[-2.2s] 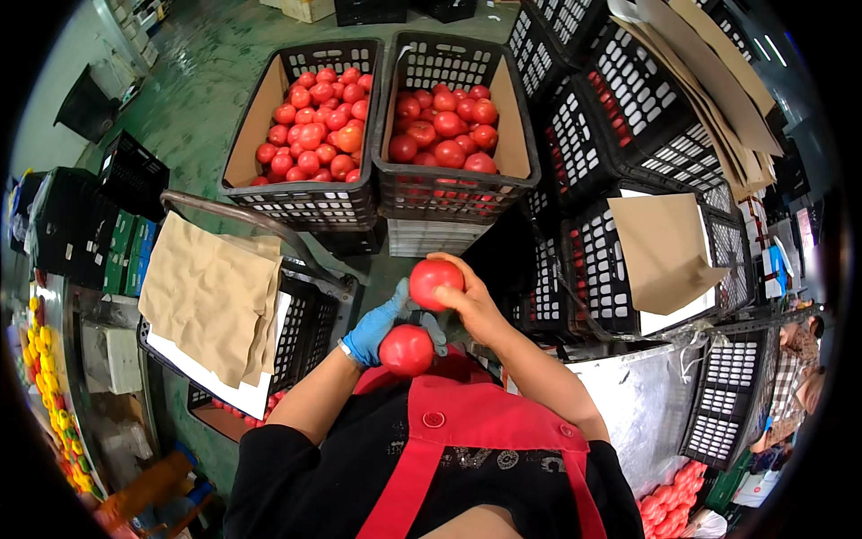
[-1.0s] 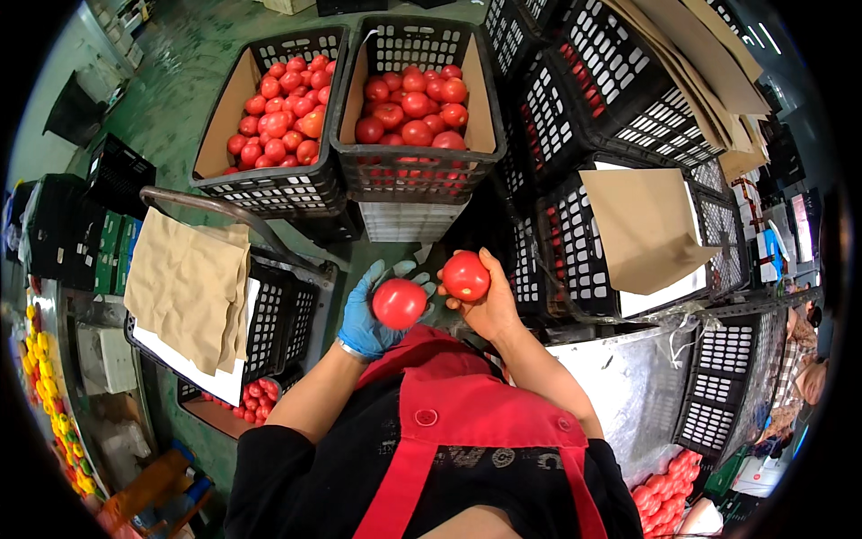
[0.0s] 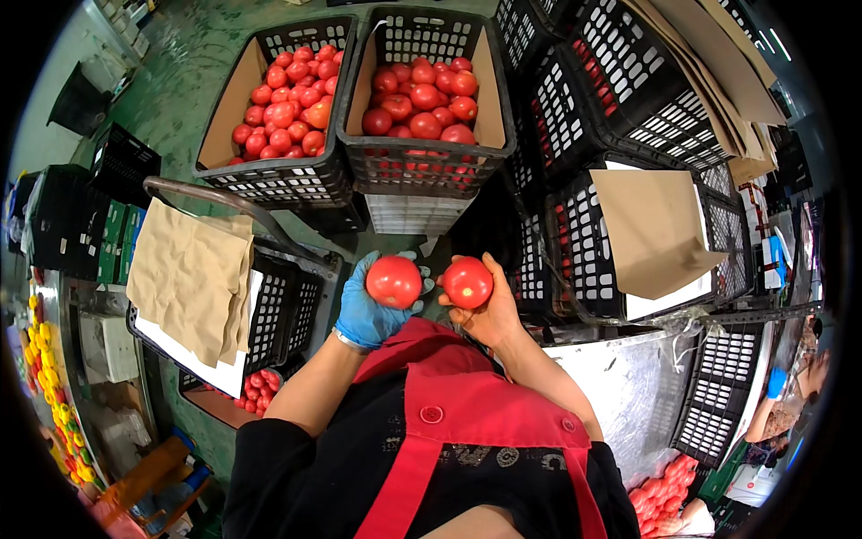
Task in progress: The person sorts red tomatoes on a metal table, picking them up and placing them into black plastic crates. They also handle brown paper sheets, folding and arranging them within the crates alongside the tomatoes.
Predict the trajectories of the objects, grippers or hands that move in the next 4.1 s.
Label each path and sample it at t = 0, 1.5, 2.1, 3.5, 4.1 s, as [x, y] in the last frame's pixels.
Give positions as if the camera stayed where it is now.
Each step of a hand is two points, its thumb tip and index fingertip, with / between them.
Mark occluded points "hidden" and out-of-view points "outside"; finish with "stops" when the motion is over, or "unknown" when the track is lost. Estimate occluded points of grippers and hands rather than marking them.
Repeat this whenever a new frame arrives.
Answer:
red tomato: [467, 283] [441, 283] [457, 277] [516, 501] outside
red tomato: [393, 282] [414, 328] [425, 320] [557, 478] [552, 532]
left hand: [375, 256]/[407, 257] [411, 271]/[449, 284] [435, 267]/[453, 264] [547, 491]/[582, 453] [555, 534]/[580, 516]
right hand: [488, 254]/[456, 260] [459, 286]/[465, 254] [448, 294]/[469, 249] [538, 496]/[550, 462] outside/[552, 525]

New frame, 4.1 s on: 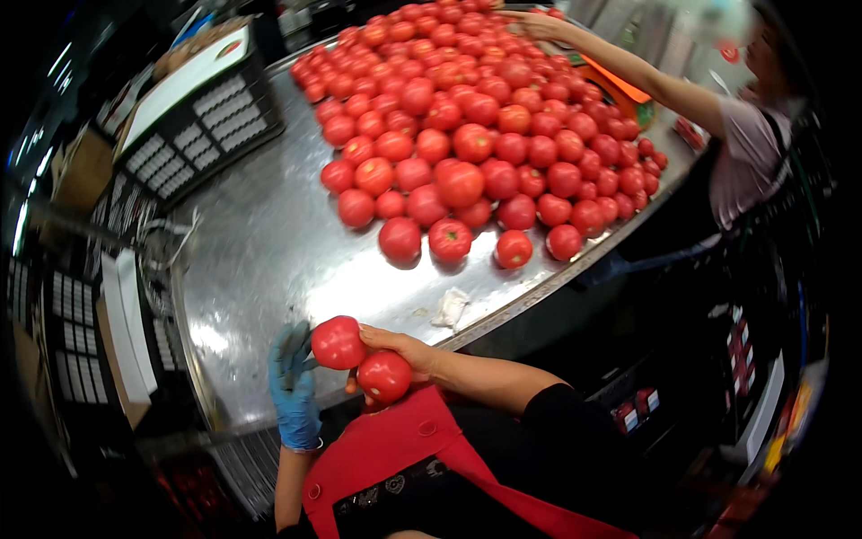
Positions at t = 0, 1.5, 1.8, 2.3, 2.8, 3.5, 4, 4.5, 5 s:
left hand: [314, 366]/[291, 326] [293, 375]/[280, 365] [290, 375]/[280, 366] [293, 370]/[282, 362] [284, 386]/[267, 376] [307, 535]/[295, 538] outside outside outside
right hand: [366, 327]/[337, 339] [499, 52]/[492, 57] [342, 181]/[323, 186] [304, 525]/[256, 481] outside unknown

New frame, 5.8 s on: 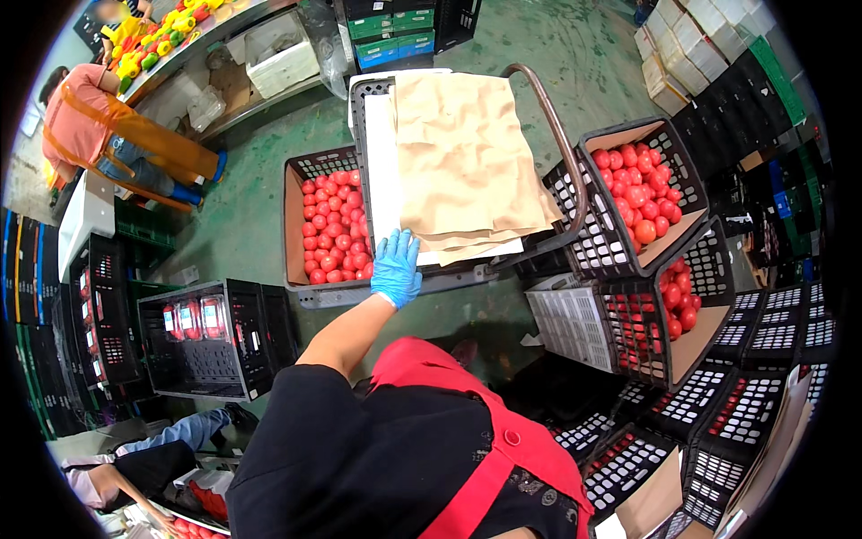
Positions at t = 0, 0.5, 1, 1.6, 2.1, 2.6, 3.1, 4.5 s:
stack of crumpled brown paper with white sheet: [465, 164] [465, 164] [465, 164] [465, 164] [465, 164] [465, 164] [460, 156] [438, 175]
black plastic lattice crate lid: [366, 121] [366, 121] [366, 121] [366, 121] [366, 121] [366, 121] [404, 133] [434, 161]
left hand: [416, 274]/[415, 240] [413, 273]/[412, 240] [405, 274]/[405, 239] [397, 266]/[393, 231] [413, 278]/[405, 240] [411, 266]/[404, 238] [402, 227]/[384, 210] [393, 243]/[360, 244]
right hand: [559, 469]/[557, 473] [548, 471]/[547, 474] [536, 449]/[536, 448] [576, 409]/[577, 404] [535, 374]/[537, 364] [510, 208]/[532, 186] [529, 173]/[561, 155] [501, 206]/[518, 192]

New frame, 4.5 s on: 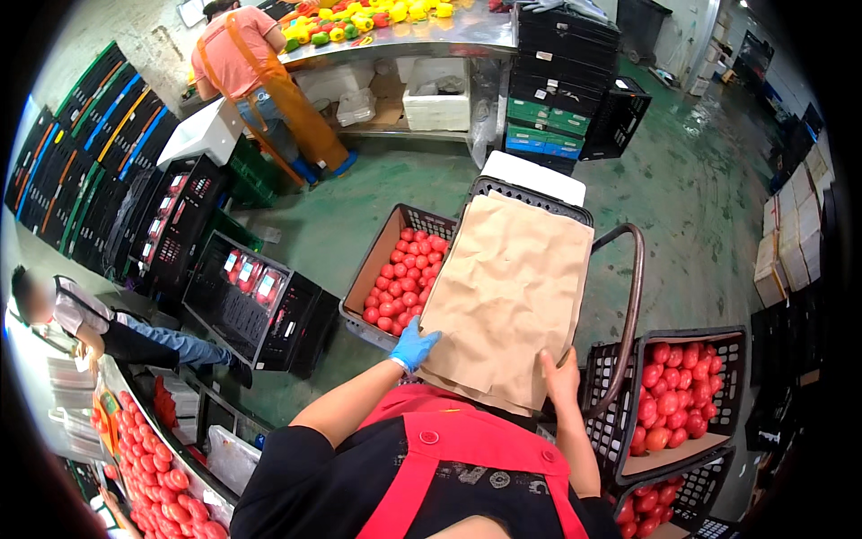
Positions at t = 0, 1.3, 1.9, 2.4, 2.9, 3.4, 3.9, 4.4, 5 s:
stack of crumpled brown paper with white sheet: [509, 299] [481, 301] [484, 300] [541, 321] outside hidden hidden hidden hidden
black plastic lattice crate lid: [515, 283] [498, 289] [500, 286] [560, 314] outside hidden hidden hidden hidden
left hand: [439, 335]/[415, 317] [421, 318]/[425, 314] [411, 299]/[415, 293] [452, 260]/[472, 262] [638, 260]/[665, 304] [601, 380]/[600, 406] [555, 347]/[559, 361] [572, 410]/[568, 424] [528, 385]/[528, 398]
right hand: [545, 355]/[570, 348] [501, 371]/[549, 363] [517, 369]/[544, 373] [528, 410]/[542, 403] unknown

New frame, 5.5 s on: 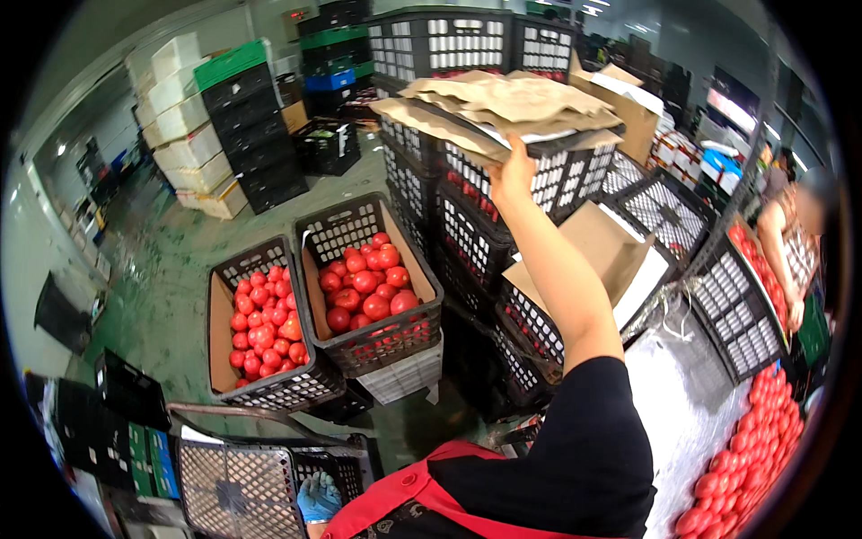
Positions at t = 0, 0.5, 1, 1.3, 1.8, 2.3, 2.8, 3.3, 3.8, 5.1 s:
stack of crumpled brown paper with white sheet: [505, 100] [512, 98] [510, 96] [519, 98] [530, 97] [504, 43] [515, 84] [507, 105] stops
black plastic lattice crate lid: [519, 135] [530, 137] [529, 136] [538, 140] [518, 132] [531, 88] [661, 157] [714, 245] [721, 301] [670, 401]
left hand: [304, 480]/[314, 475] [314, 492]/[324, 489] [332, 334]/[323, 314] [433, 170]/[427, 102] [468, 114]/[490, 84] [441, 34]/[433, 34] [431, 88]/[459, 71] [486, 162]/[498, 147] [567, 338]/[592, 308] [570, 337]/[597, 319]
right hand: [516, 130]/[504, 134] [524, 130]/[499, 156] [544, 134]/[527, 147] [541, 132]/[528, 146] [544, 132]/[535, 141] [610, 80]/[606, 84] [776, 169]/[765, 159] [814, 304]/[805, 278] unknown

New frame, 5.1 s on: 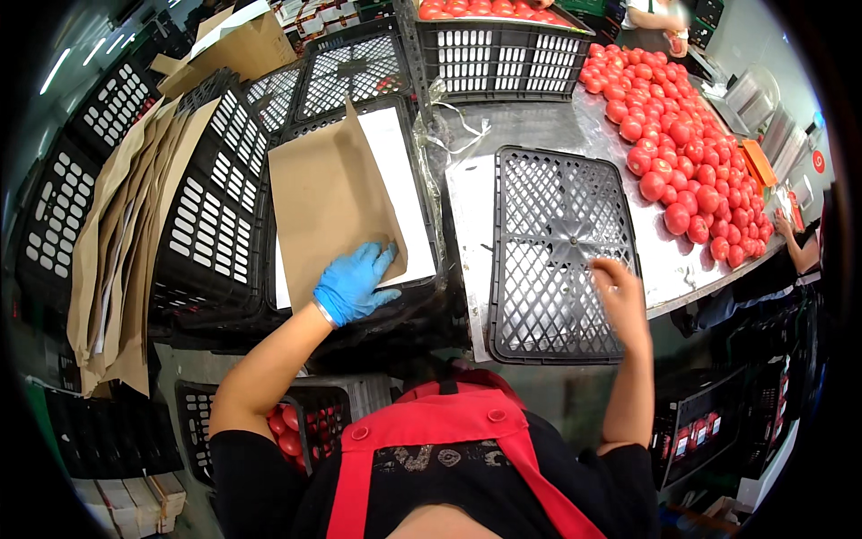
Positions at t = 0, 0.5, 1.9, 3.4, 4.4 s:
stack of crumpled brown paper with white sheet: [110, 236] [110, 236] [110, 236] [130, 292] [200, 275]
smooth folded brown paper with white sheet: [343, 205] [346, 210] [332, 85] [114, 219] [162, 191]
pile of flat brown paper sheets: [146, 249] [146, 249] [146, 249] [144, 305] [189, 298]
left hand: [398, 291]/[394, 249] [398, 295]/[389, 253] [314, 142]/[321, 116] [83, 336]/[91, 332] [89, 292]/[110, 281]
right hand: [596, 281]/[597, 269] [445, 268]/[437, 262] [422, 214]/[418, 223] [106, 210]/[127, 207] [185, 157]/[209, 148]

